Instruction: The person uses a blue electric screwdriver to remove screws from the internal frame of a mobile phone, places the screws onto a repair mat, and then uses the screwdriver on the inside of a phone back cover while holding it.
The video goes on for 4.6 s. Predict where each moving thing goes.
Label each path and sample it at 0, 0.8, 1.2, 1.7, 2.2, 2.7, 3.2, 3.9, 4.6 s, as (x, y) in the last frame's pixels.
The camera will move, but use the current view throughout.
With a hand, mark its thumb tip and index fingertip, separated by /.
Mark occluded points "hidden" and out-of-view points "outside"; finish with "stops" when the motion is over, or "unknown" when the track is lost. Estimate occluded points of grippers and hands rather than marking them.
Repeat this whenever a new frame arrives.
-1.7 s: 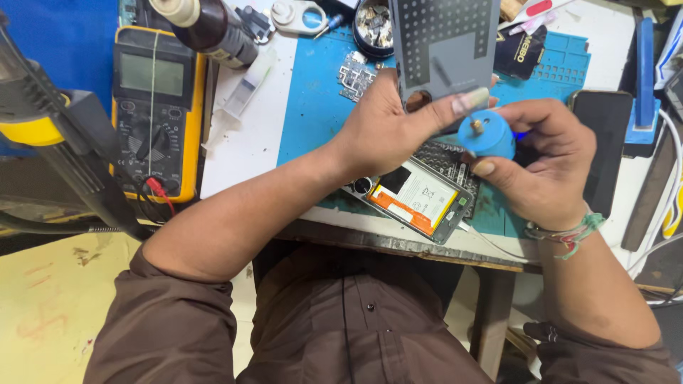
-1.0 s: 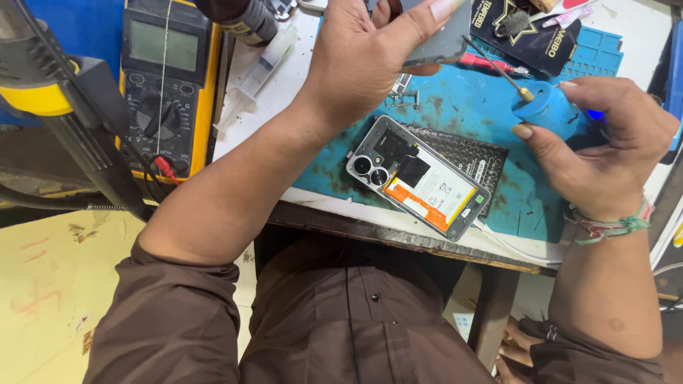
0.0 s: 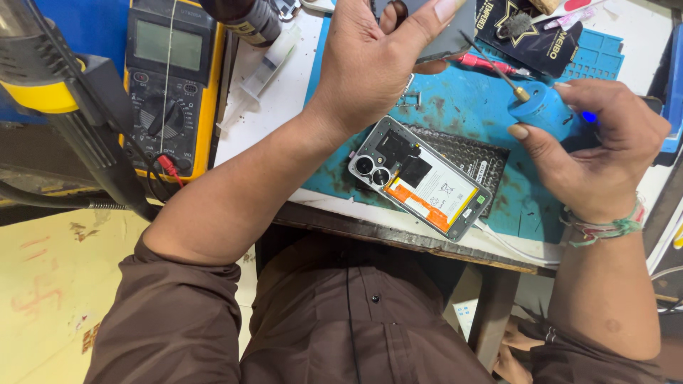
gray phone back cover: (440, 30) (439, 26) (450, 27) (448, 21) (445, 22) (445, 20) (442, 19) (439, 14) (368, 7)
blue electric screwdriver: (542, 110) (539, 110) (537, 109) (541, 105) (534, 104) (525, 106) (521, 114) (507, 123) (515, 115)
left hand: (441, 6)/outside (445, 4)/(466, 4) outside/(472, 9) (428, 3)/(479, 13) outside/(472, 7) outside/(472, 7) (422, 2)/(469, 10) outside/(470, 9) (430, 5)/outside
right hand: (526, 134)/(566, 107) (520, 134)/(561, 110) (517, 132)/(556, 107) (519, 125)/(562, 98) (515, 128)/(552, 103) (507, 125)/(543, 101) (501, 131)/(537, 106) (483, 134)/(523, 113) (491, 127)/(531, 103)

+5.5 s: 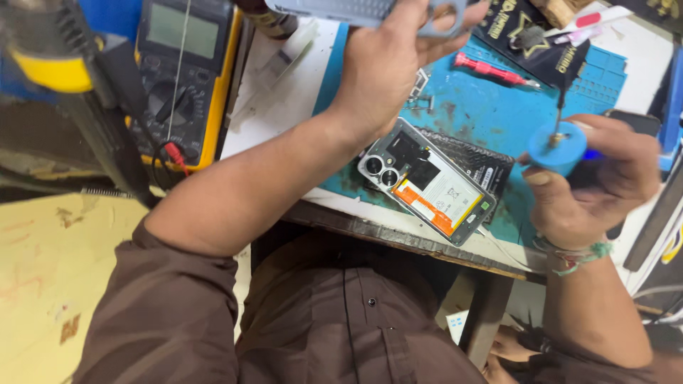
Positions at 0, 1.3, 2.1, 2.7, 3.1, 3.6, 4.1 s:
gray phone back cover: (368, 9) (382, 21) (381, 21) (389, 29) (380, 29) (381, 32) (392, 38)
blue electric screwdriver: (557, 149) (523, 125) (522, 125) (524, 125) (517, 125) (512, 125) (534, 130)
left hand: outside (432, 1)/(493, 5) (433, 3)/(493, 12) (443, 15)/(505, 13) (422, 6)/(495, 21) (427, 6)/(505, 29) (449, 26)/(505, 30)
right hand: (532, 168)/(573, 134) (499, 138)/(541, 116) (500, 136)/(542, 114) (501, 135)/(540, 116) (495, 135)/(535, 116) (488, 135)/(529, 118) (524, 158)/(548, 120)

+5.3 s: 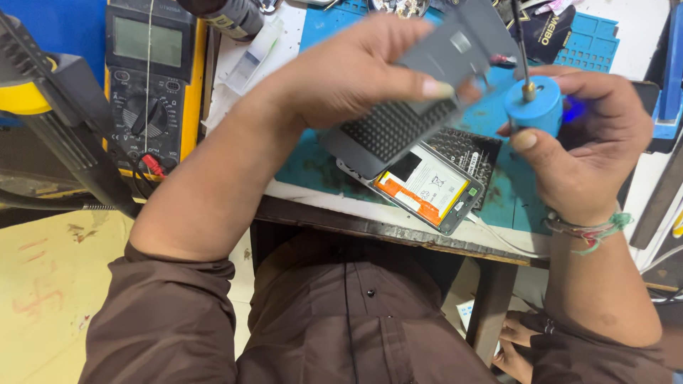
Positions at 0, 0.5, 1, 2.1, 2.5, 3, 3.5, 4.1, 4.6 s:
gray phone back cover: (422, 91) (397, 77) (387, 72) stops
blue electric screwdriver: (535, 108) (564, 86) (553, 89) (528, 101) (527, 101) (520, 108) (513, 110) (519, 105) (507, 111)
left hand: (441, 95)/(477, 60) (419, 15)/(447, 10) (417, 12)/(444, 26) (409, 10)/(436, 25) (414, 9)/(440, 21) (414, 11)/(439, 23) (410, 8)/(436, 20) (417, 2)/(438, 18) (418, 9)/(440, 22)
right hand: (520, 138)/(545, 93) (536, 114)/(587, 81) (529, 118)/(579, 86) (514, 129)/(552, 101) (510, 130)/(551, 100) (506, 132)/(543, 102) (500, 133)/(537, 103) (498, 130)/(540, 101) (492, 135)/(528, 102)

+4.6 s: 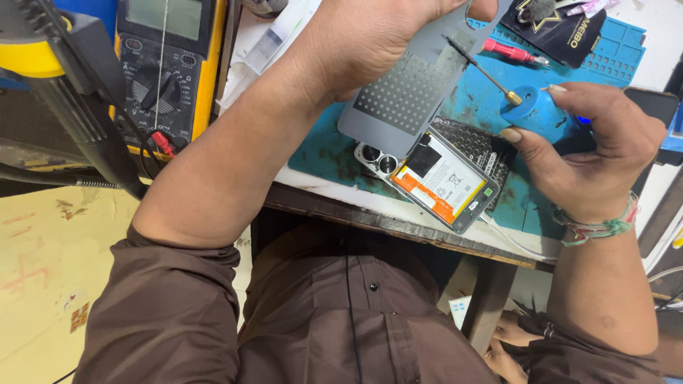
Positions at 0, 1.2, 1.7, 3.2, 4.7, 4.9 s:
gray phone back cover: (422, 62) (424, 49) (423, 48) (421, 48) (500, 42) (561, 2)
blue electric screwdriver: (536, 113) (517, 126) (517, 125) (515, 125) (492, 142) (553, 108)
left hand: outside/(486, 13) outside/(443, 9) outside/(444, 9) outside/(437, 7) (514, 9)/outside (530, 73)/(551, 70)
right hand: (517, 136)/(559, 106) (489, 145)/(532, 113) (494, 146)/(534, 114) (489, 144)/(530, 112) (489, 166)/(505, 124) (542, 138)/(565, 102)

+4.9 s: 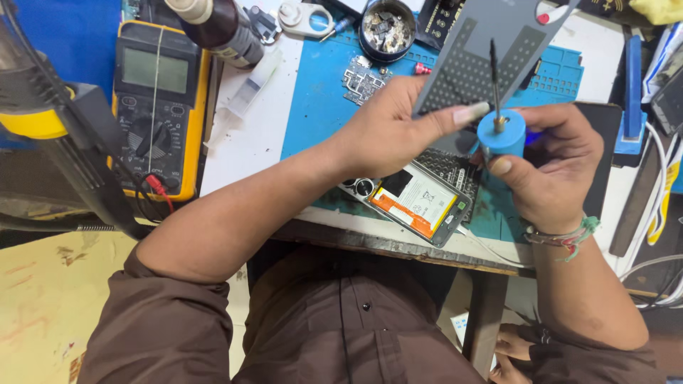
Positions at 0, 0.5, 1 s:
gray phone back cover: (491, 51) (413, 48) (410, 49)
blue electric screwdriver: (502, 137) (524, 117) (519, 118)
left hand: (474, 110)/(495, 105) (412, 34)/(428, 26) (412, 36)/(426, 43)
right hand: (495, 163)/(512, 130) (504, 140)/(543, 115) (505, 144)/(543, 121)

